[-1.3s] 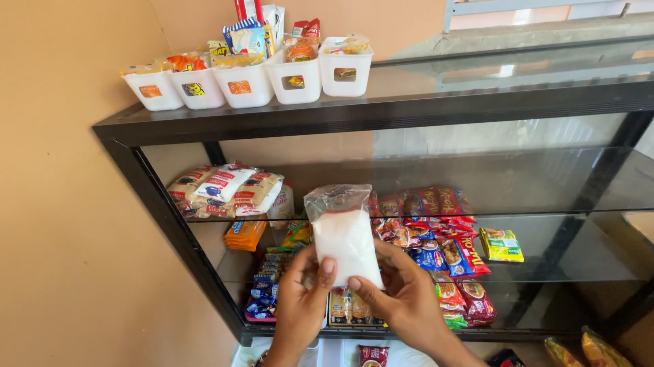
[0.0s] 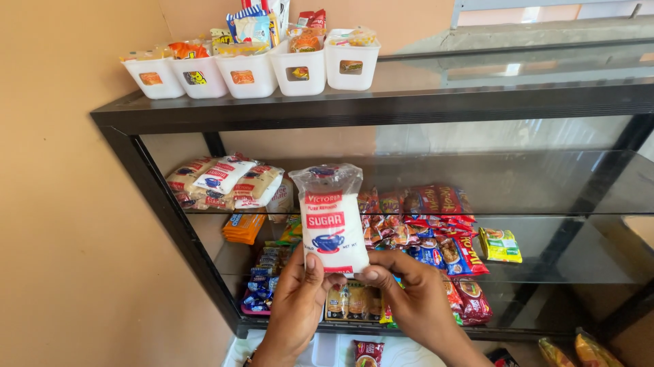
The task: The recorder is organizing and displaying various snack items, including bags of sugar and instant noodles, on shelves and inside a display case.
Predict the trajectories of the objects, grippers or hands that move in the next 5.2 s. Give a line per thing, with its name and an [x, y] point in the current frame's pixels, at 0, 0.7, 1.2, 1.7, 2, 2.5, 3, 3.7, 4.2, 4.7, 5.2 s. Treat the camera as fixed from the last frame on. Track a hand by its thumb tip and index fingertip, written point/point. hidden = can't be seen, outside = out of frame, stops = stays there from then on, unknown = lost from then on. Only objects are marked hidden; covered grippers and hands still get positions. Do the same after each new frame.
white Victoria sugar bag: [331, 222] [346, 230] [352, 230] [369, 250] [377, 267] [351, 249] [361, 241] [364, 225] [359, 223] [357, 224] [282, 180]
left hand: [313, 258]/[330, 237] [322, 257]/[329, 230] [339, 263]/[343, 246] [362, 280]/[357, 253] [374, 293]/[364, 261] [349, 264]/[351, 258] [351, 271]/[348, 256] [347, 270]/[347, 260] [337, 266]/[344, 259] [332, 260]/[340, 246] [255, 208]/[264, 203]
right hand: [369, 271]/[364, 261] [362, 272]/[360, 253] [366, 260]/[365, 237] [376, 255]/[379, 243] [385, 248]/[380, 246] [358, 269]/[358, 246] [362, 265]/[361, 244] [366, 264]/[360, 249] [370, 266]/[370, 247] [367, 268]/[367, 236] [294, 212]/[293, 199]

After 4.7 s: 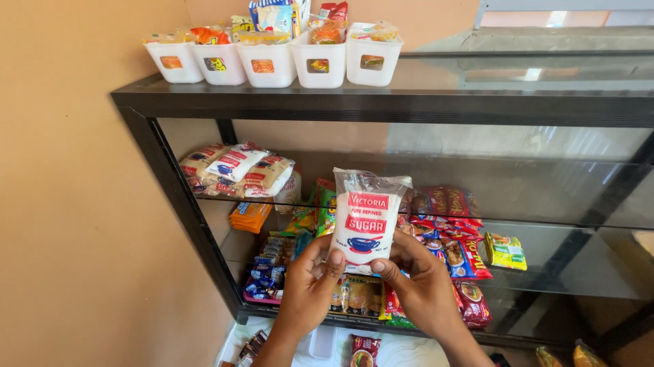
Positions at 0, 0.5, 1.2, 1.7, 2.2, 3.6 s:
white Victoria sugar bag: [366, 219] [293, 171] [241, 165] [240, 173] hidden hidden
maroon coffee sachet: [364, 353] [364, 353] [364, 353] [364, 353] [364, 353] outside
left hand: [340, 253]/[347, 240] [266, 198]/[274, 193] [238, 174]/[223, 152] [239, 180]/[220, 159] [276, 217]/[270, 210] outside
right hand: [374, 263]/[376, 232] [304, 204]/[303, 191] [249, 166]/[265, 151] [265, 161]/[275, 148] [276, 210]/[276, 205] outside

